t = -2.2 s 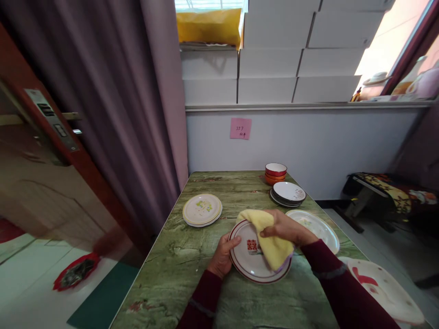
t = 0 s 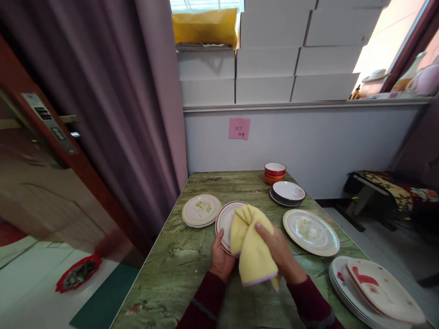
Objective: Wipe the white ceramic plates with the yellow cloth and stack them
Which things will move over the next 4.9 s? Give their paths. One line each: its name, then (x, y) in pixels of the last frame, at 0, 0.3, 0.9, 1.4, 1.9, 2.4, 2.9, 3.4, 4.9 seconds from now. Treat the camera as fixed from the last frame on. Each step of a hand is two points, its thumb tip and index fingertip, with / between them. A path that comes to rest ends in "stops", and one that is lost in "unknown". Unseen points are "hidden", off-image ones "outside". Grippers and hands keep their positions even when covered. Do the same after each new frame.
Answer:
white plate with red rim and flower print: (238, 228) (239, 231) (241, 233) (246, 233) (243, 230) (241, 229) (236, 230) (235, 231) (249, 227)
yellow cloth: (253, 245) (249, 217) (247, 214) (236, 231) (240, 257) (245, 259) (250, 250) (255, 236) (270, 231)
left hand: (226, 229)/(236, 221) (226, 230)/(236, 221) (220, 228)/(233, 218) (219, 229)/(234, 220) (219, 228)/(236, 224) (217, 227)/(233, 221) (212, 227)/(226, 216) (212, 226)/(224, 214) (219, 226)/(229, 221)
right hand: (256, 225)/(255, 221) (244, 226)/(249, 208) (249, 224)/(243, 208) (238, 239)/(229, 222) (236, 255)/(226, 238) (241, 256)/(232, 239) (250, 246)/(244, 229) (254, 230)/(250, 215) (261, 229)/(262, 219)

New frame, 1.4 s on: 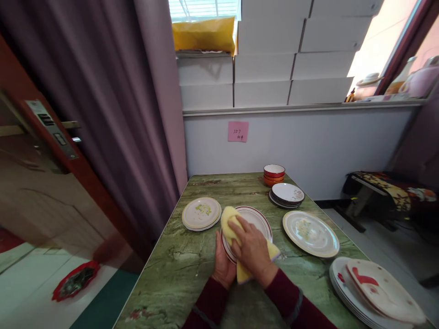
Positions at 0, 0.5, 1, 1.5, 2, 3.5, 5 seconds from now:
white plate with red rim and flower print: (247, 236) (244, 233) (241, 231) (237, 232) (235, 233) (250, 229) (248, 221)
yellow cloth: (237, 234) (241, 260) (246, 262) (251, 252) (256, 238) (270, 233) (262, 205)
left hand: (220, 232)/(234, 223) (220, 231)/(237, 227) (217, 230)/(234, 224) (213, 230)/(226, 218) (213, 229)/(225, 217) (219, 229)/(230, 223) (232, 208)/(240, 205)
right hand: (238, 241)/(230, 224) (237, 258)/(227, 240) (242, 258)/(233, 242) (251, 249)/(244, 231) (255, 233)/(250, 217) (261, 231)/(262, 221) (260, 209)/(253, 204)

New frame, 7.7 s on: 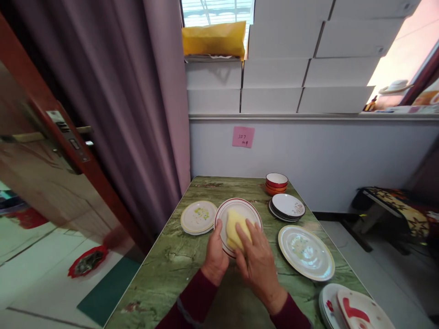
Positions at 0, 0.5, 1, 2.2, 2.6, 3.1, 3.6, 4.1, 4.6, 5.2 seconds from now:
white plate with red rim and flower print: (238, 228) (236, 232) (241, 239) (237, 230) (243, 232) stops
yellow cloth: (238, 229) (243, 217) (242, 216) (262, 238) (228, 227) (238, 246) (247, 225) (234, 217) (225, 237) (229, 242)
left hand: (222, 220)/(230, 214) (219, 219)/(230, 212) (223, 223)/(235, 216) (221, 228)/(230, 220) (222, 228)/(235, 223) (218, 228)/(238, 227) (220, 228)/(237, 223) (219, 229)/(232, 222) (221, 229)/(236, 228) (221, 229)/(238, 228)
right hand: (239, 250)/(238, 227) (246, 228)/(247, 217) (244, 228)/(246, 213) (260, 235)/(267, 224) (235, 243)/(226, 224) (245, 267)/(239, 244) (251, 240)/(247, 223) (239, 231)/(235, 215) (231, 251)/(223, 233) (234, 257)/(230, 236)

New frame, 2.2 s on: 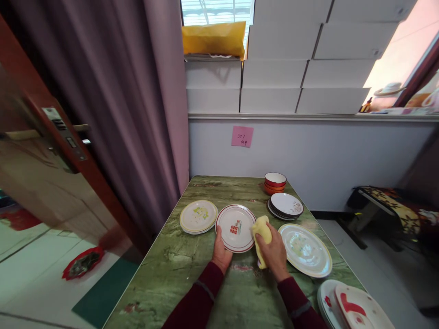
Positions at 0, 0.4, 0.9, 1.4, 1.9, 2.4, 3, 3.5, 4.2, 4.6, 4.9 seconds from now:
white plate with red rim and flower print: (237, 228) (242, 231) (241, 231) (240, 236) (239, 235) (240, 233) (241, 233) (239, 233) (236, 228) (240, 226) (241, 218)
yellow cloth: (261, 237) (228, 226) (238, 245) (246, 224) (234, 216) (225, 235) (229, 240) (273, 231) (259, 234) (259, 237) (248, 239)
left hand: (221, 227)/(230, 219) (222, 227)/(235, 222) (217, 227)/(238, 225) (219, 227)/(236, 222) (218, 228)/(232, 221) (221, 228)/(236, 227) (221, 227)/(238, 227) (215, 228)/(228, 219) (228, 225)/(230, 219) (231, 221)/(234, 213) (232, 221)/(240, 218)
right hand: (260, 233)/(267, 223) (235, 241)/(226, 223) (245, 265)/(239, 243) (251, 239)/(247, 222) (239, 230)/(234, 213) (231, 250)/(223, 232) (234, 256)/(230, 234) (272, 225)/(272, 218) (262, 227)/(259, 217) (256, 229)/(253, 225) (250, 227)/(246, 225)

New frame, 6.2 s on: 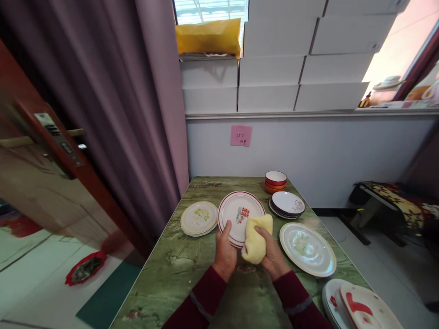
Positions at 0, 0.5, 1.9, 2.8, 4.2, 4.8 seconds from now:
white plate with red rim and flower print: (241, 220) (244, 249) (246, 235) (239, 235) (246, 222) (233, 223)
yellow cloth: (257, 238) (269, 244) (232, 226) (258, 217) (269, 234) (290, 229)
left hand: (230, 221)/(231, 213) (230, 225)/(236, 226) (222, 224)/(232, 215) (217, 219)/(231, 212) (219, 218)/(239, 225) (218, 220)/(220, 212)
right hand: (254, 228)/(251, 228) (262, 240)/(257, 236) (231, 243)/(229, 223) (258, 215)/(263, 202) (263, 241)/(268, 230) (282, 228)/(301, 223)

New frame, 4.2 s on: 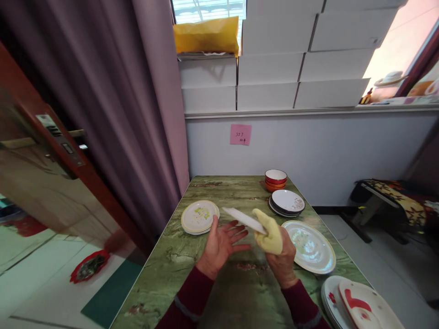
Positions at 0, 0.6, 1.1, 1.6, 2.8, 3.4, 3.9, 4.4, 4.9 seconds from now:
white plate with red rim and flower print: (245, 220) (232, 222) (239, 237) (245, 231) hidden (239, 238) (233, 237) (243, 247) (234, 238)
yellow cloth: (268, 232) (289, 227) (239, 226) (235, 240) (234, 249) (228, 248) (257, 225) (220, 232) (261, 233)
left hand: (219, 217)/(238, 223) (218, 219)/(219, 211) (220, 223)/(230, 216) (224, 224)/(235, 215) unknown
right hand: (262, 239)/(266, 228) (280, 226)/(299, 221) (240, 219)/(243, 209) (231, 248)/(233, 226) (229, 273)/(237, 250) (233, 258)/(230, 242) (255, 227)/(262, 215) (225, 242)/(222, 224) (260, 224)/(262, 223)

